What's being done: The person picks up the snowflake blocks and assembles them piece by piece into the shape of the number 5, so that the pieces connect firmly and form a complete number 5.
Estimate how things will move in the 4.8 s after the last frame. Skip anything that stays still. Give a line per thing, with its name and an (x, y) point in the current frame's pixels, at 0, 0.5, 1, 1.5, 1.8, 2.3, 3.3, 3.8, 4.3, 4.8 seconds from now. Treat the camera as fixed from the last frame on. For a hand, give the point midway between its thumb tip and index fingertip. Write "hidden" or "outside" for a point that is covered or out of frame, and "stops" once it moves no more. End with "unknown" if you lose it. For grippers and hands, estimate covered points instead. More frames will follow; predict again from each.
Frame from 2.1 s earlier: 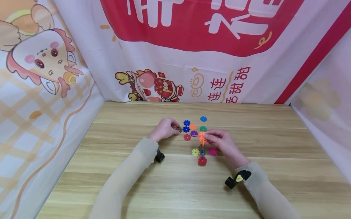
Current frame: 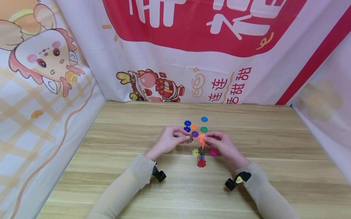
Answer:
multicolored snowflake block assembly: (202, 149) (202, 150) (202, 152) (203, 152) (204, 152) (208, 148) stops
brown snowflake block: (190, 139) (190, 140) (192, 140) (193, 141) (194, 141) (197, 137) stops
left hand: (186, 136) (187, 136) (189, 137) (190, 137) (190, 137) (187, 129) (186, 137) stops

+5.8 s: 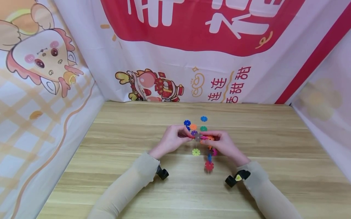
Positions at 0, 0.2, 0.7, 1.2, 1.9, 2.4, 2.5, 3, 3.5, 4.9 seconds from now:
dark blue snowflake block: (188, 128) (188, 128) (188, 128) (188, 128) (188, 128) (188, 128) (188, 128) (188, 128) (187, 129) (190, 136)
left hand: (189, 138) (189, 138) (189, 138) (189, 138) (190, 140) (190, 138) (190, 137) (183, 125) (184, 129) (187, 133)

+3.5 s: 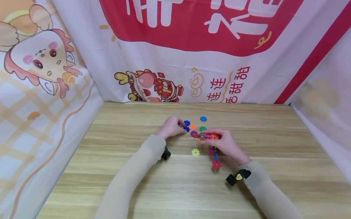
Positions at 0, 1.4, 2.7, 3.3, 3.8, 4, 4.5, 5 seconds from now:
multicolored snowflake block assembly: (215, 144) (216, 144) (215, 145) (215, 143) (212, 141) (208, 139) (201, 134) (183, 124)
brown snowflake block: (202, 136) (203, 137) hidden (202, 138) (199, 138) (196, 137) (190, 135) (176, 133)
red snowflake block: (196, 136) (197, 136) (198, 139) (197, 141) (194, 140) (191, 139) (185, 138) (174, 139)
dark blue snowflake block: (186, 129) (189, 136) (192, 141) (191, 143) (189, 141) (186, 141) (180, 141) (172, 145)
left hand: (183, 129) (186, 133) (189, 137) (189, 140) (187, 139) (184, 139) (178, 138) (168, 143)
right hand: (199, 136) (201, 136) (197, 138) (197, 134) (200, 134) (204, 139) (203, 143) (189, 127)

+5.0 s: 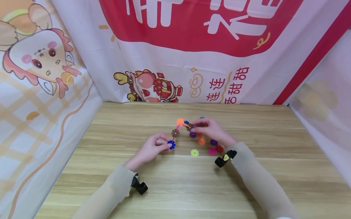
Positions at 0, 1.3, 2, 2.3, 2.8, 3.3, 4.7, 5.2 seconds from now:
multicolored snowflake block assembly: (183, 124) (166, 129) stops
brown snowflake block: (175, 133) (162, 137) stops
red snowflake block: (173, 139) (162, 141) stops
dark blue snowflake block: (172, 145) (161, 145) stops
yellow snowflake block: (195, 153) (195, 153) (195, 153) (195, 153) (194, 153) (193, 151) (169, 145) (167, 145)
left hand: (168, 143) (160, 146) stops
right hand: (189, 127) (174, 124) (191, 140) (192, 151) (191, 153) (190, 150) (167, 145) (166, 145)

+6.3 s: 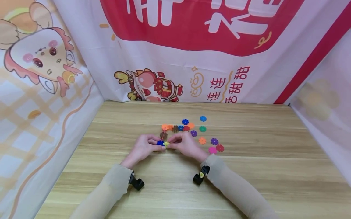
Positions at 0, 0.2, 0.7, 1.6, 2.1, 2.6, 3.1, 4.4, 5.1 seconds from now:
orange snowflake block: (203, 141) (203, 141) (203, 141) (203, 141) (203, 141) (201, 140) (182, 144) (174, 144) (174, 145)
right hand: (165, 144) (165, 143) (166, 143) (173, 138) (198, 137) (198, 140) (180, 141) (172, 142) (171, 142)

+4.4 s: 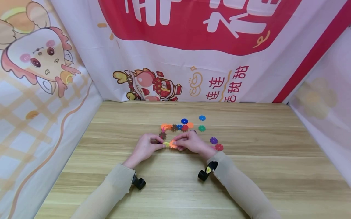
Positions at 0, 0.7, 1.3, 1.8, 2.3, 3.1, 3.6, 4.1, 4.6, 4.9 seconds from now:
multicolored snowflake block assembly: (167, 128) (167, 128) (169, 128) (167, 128) (166, 128) (157, 136) (162, 151) stops
brown snowflake block: (162, 135) (163, 135) (164, 136) (162, 135) (161, 134) hidden hidden (164, 155) stops
dark blue snowflake block: hidden hidden hidden hidden hidden (170, 154) (174, 154) (178, 153) stops
yellow snowflake block: (167, 144) (167, 144) (168, 146) (166, 144) (166, 143) (173, 148) (176, 148) stops
orange snowflake block: (173, 144) (173, 144) (173, 145) (172, 143) (171, 143) (175, 142) (178, 141) stops
left hand: (163, 144) (163, 145) (164, 145) (163, 144) (162, 144) (167, 146) (174, 140) stops
right hand: (171, 141) (171, 142) (170, 142) (170, 140) (172, 141) (175, 136) (177, 135) (200, 134) (207, 149) (207, 149)

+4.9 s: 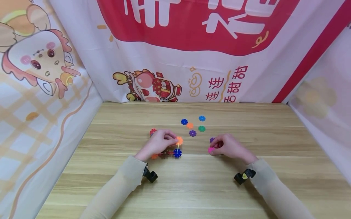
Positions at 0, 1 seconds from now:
magenta snowflake block: (211, 150) (191, 136)
right hand: (207, 150) (189, 135)

